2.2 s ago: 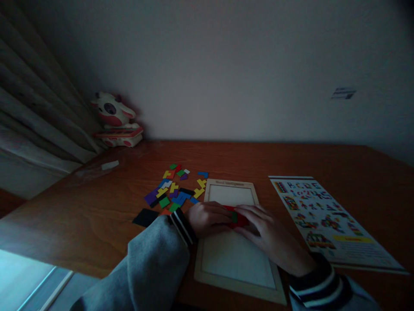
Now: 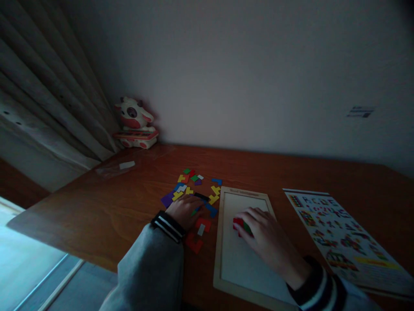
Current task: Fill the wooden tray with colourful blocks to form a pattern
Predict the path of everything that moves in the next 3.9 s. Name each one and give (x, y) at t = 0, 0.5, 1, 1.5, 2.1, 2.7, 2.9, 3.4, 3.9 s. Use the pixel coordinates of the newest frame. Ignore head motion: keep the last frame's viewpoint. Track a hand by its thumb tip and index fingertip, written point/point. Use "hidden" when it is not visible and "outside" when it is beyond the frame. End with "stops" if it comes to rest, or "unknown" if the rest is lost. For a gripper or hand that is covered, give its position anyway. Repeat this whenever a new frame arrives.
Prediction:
blue L-shaped block: (211, 210) (207, 210) (233, 202) (283, 231) (282, 248) (280, 243) (283, 240) (282, 234) (273, 234)
blue L-shaped block: (198, 208) (204, 208) (212, 209) (220, 209) (226, 221) (230, 231) (230, 230) (234, 228) (236, 227)
left hand: (202, 210)/(204, 205) (195, 206)/(202, 203) (188, 203)/(201, 197) (214, 215)/(223, 217) (220, 223)/(226, 225) (232, 236)/(231, 234) (232, 239)/(231, 233) (232, 241)/(236, 233) (234, 246)/(237, 235)
right hand: (239, 223)/(234, 221) (211, 214)/(214, 212) (236, 208)/(235, 204) (289, 237)/(282, 228) (287, 255)/(281, 246) (285, 248)/(278, 238) (289, 243)/(282, 230) (291, 248)/(281, 241) (282, 254)/(268, 244)

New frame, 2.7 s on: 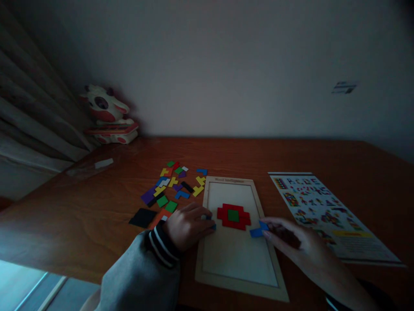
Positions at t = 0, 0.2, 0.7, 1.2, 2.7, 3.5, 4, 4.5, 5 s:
red Z-shaped block: (241, 213) (241, 213) (241, 213) (241, 213) (241, 215) (241, 215) (241, 217) (242, 235) (243, 250)
red Z-shaped block: (225, 210) (225, 210) (225, 210) (225, 210) (226, 213) (227, 213) (226, 215) (225, 233) (224, 246)
red Z-shaped block: (242, 224) (242, 224) (242, 224) (242, 224) (242, 228) (242, 228) (242, 232) (244, 254) (244, 273)
red Z-shaped block: (225, 221) (225, 221) (225, 221) (225, 221) (226, 226) (227, 227) (227, 230) (227, 253) (226, 270)
green square block: (233, 216) (233, 216) (233, 216) (233, 216) (233, 220) (234, 220) (233, 222) (234, 242) (234, 259)
blue L-shaped block: (260, 230) (262, 227) (261, 221) (253, 222) (251, 225) (251, 227) (250, 227) (254, 243) (256, 260)
blue L-shaped block: (211, 223) (212, 221) (215, 219) (217, 218) (216, 219) (217, 224) (215, 230) (214, 236) (213, 249)
left hand: (213, 228)/(214, 225) (214, 230)/(214, 224) (214, 232)/(219, 223) (216, 237)/(220, 225) (220, 244)/(223, 229) (224, 249)/(224, 228) (227, 256)/(227, 231) outside/(229, 253) (224, 289)/(228, 271)
right hand: (267, 233)/(261, 223) (271, 228)/(265, 215) (272, 232)/(263, 227) (263, 240)/(251, 231) (260, 240)/(248, 233) (260, 238)/(248, 226) (261, 241)/(245, 232) (255, 310)/(247, 254) (261, 293)/(247, 278)

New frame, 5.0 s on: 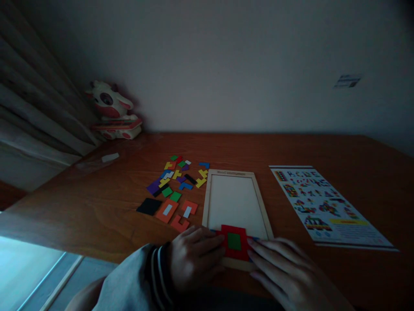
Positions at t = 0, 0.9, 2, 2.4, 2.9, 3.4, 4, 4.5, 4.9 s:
blue L-shaped block: (254, 241) (249, 241) (253, 253) stops
blue L-shaped block: (215, 233) (211, 233) (209, 246) stops
left hand: (225, 265)/(228, 251) (228, 267)/(223, 251) (178, 193)/(188, 184) (179, 194)/(189, 189) (184, 193)/(188, 189) (186, 199)/(193, 195) (185, 198)/(192, 195) (190, 195)/(200, 187) (182, 196)/(188, 192)
right hand: (259, 268)/(246, 257) (256, 270)/(242, 255) (250, 217)/(246, 214) (253, 217)/(248, 214) stops

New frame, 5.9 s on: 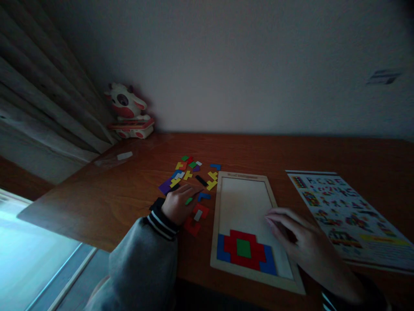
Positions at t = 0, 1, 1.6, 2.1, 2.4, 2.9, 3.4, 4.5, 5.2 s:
purple Z-shaped block: (194, 195) (227, 226) (227, 228) stops
purple Z-shaped block: (164, 187) (164, 187) (164, 187) (164, 187) (164, 187) (163, 187) (166, 184) (263, 221) (263, 232)
left hand: (198, 194)/(205, 190) (224, 231)/(232, 232) (226, 243)/(230, 236) (221, 226)/(224, 224) (175, 186)/(178, 181) (170, 187)/(169, 183) (171, 189)/(166, 178) (235, 220)/(239, 215) (224, 221)/(230, 220)
right hand: (271, 225)/(265, 220) (272, 225)/(265, 220) (271, 225)/(264, 221) (271, 227)/(263, 222) (270, 227)/(264, 222) (270, 229)/(264, 223) (269, 229)/(263, 222) (269, 221)/(263, 217) (263, 227)/(257, 224)

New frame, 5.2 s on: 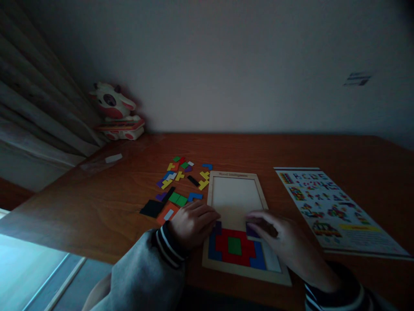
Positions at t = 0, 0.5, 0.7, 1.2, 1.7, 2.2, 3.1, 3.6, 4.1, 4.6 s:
yellow T-shaped block: (167, 183) (167, 183) (167, 183) (167, 183) (167, 183) (167, 183) (168, 183) (180, 193) (205, 209) (211, 208)
yellow T-shaped block: (204, 184) (204, 184) (204, 184) (204, 184) (204, 184) (204, 184) (199, 186) (211, 180) (272, 201) (251, 215)
left hand: (214, 220)/(220, 219) (214, 221)/(221, 220) (213, 221)/(220, 220) (214, 221)/(220, 220) (193, 199)/(199, 193) (170, 188)/(173, 185) (163, 189)/(170, 182) (174, 195)/(182, 196) (200, 210)/(207, 211) (207, 214)/(215, 214)
right hand: (252, 223)/(247, 221) (250, 227)/(246, 217) (250, 228)/(246, 218) (257, 221)/(247, 217) (256, 220)/(250, 216) (233, 212)/(230, 206) (196, 189)/(198, 181) (211, 181)/(202, 178) (268, 203)/(269, 202) (260, 223)/(249, 214)

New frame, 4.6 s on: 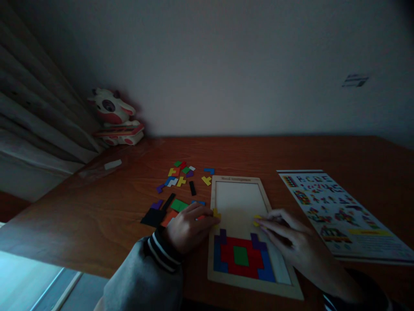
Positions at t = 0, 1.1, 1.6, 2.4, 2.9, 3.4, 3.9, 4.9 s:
yellow T-shaped block: (215, 215) (222, 226) stops
yellow T-shaped block: (257, 221) (257, 229) (257, 229) (257, 229) stops
short black bar block: (192, 188) (192, 188) (192, 188) (192, 188) (192, 188) (192, 188) (192, 188) (207, 185)
left hand: (212, 222)/(220, 222) (215, 229)/(225, 227) (209, 235)/(223, 231) (212, 233)/(224, 231) (213, 233)/(224, 231) (189, 208)/(199, 201) (160, 215)/(152, 208) (160, 211)/(158, 200)
right hand: (267, 230)/(256, 221) (264, 234)/(253, 222) (263, 234)/(254, 223) (261, 237)/(256, 223) (260, 237)/(256, 221) (263, 235)/(258, 217) (227, 212)/(221, 204) (205, 194)/(205, 176)

